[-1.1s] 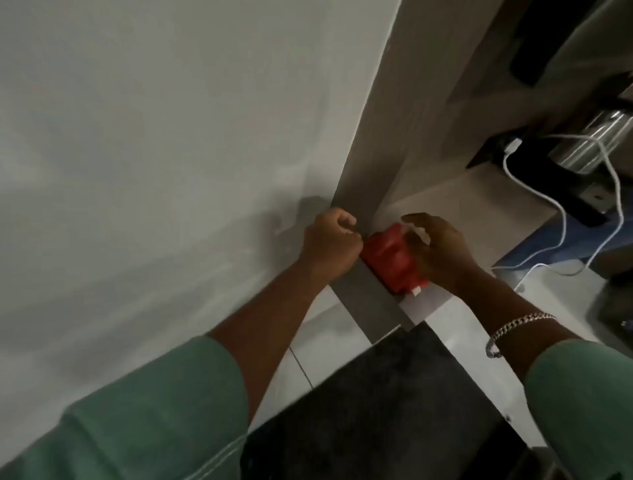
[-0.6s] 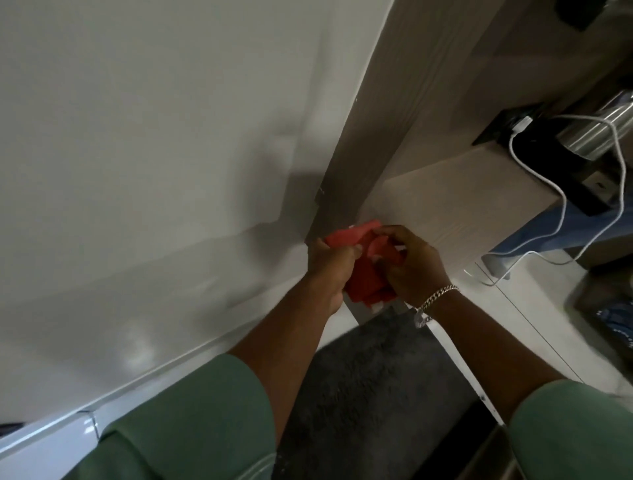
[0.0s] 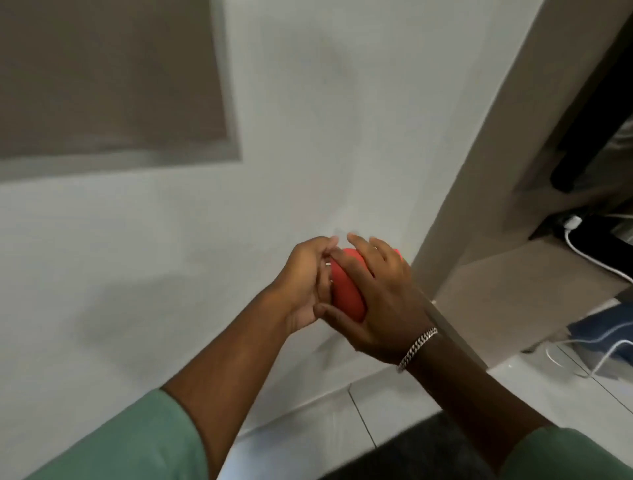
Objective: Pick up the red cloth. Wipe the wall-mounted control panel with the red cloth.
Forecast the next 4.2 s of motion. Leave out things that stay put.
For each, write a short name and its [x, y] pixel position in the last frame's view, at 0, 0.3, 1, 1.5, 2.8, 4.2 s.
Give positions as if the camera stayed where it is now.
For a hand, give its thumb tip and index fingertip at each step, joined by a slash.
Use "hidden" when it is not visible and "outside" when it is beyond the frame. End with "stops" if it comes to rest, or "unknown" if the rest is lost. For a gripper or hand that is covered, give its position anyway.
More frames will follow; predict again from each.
red cloth: [351, 283] [110, 224] outside outside outside outside
left hand: [331, 235]/[357, 257] [61, 98]/[162, 145] unknown
right hand: [313, 310]/[326, 251] [135, 271]/[104, 163] outside outside outside outside

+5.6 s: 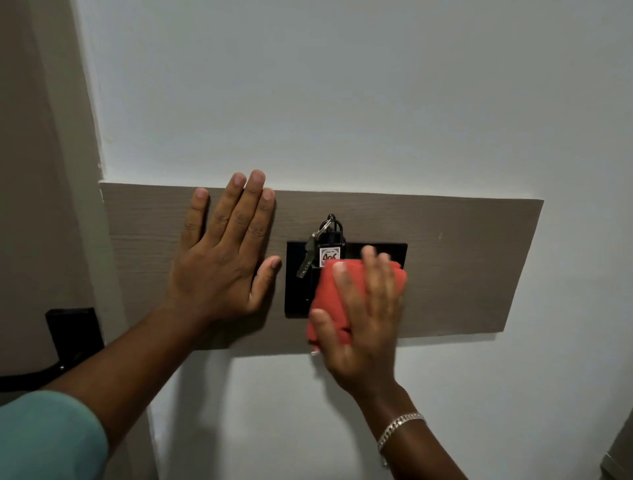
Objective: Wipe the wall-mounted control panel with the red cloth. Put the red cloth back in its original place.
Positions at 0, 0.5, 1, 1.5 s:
red cloth: [351, 299] [382, 278] [414, 291] [479, 454]
left hand: [273, 248]/[261, 185] [270, 248]/[258, 184] [335, 369]/[329, 335] [467, 425]/[459, 406]
right hand: [328, 297]/[356, 251] [349, 291]/[349, 254] [410, 296]/[417, 255] [466, 452]/[481, 374]

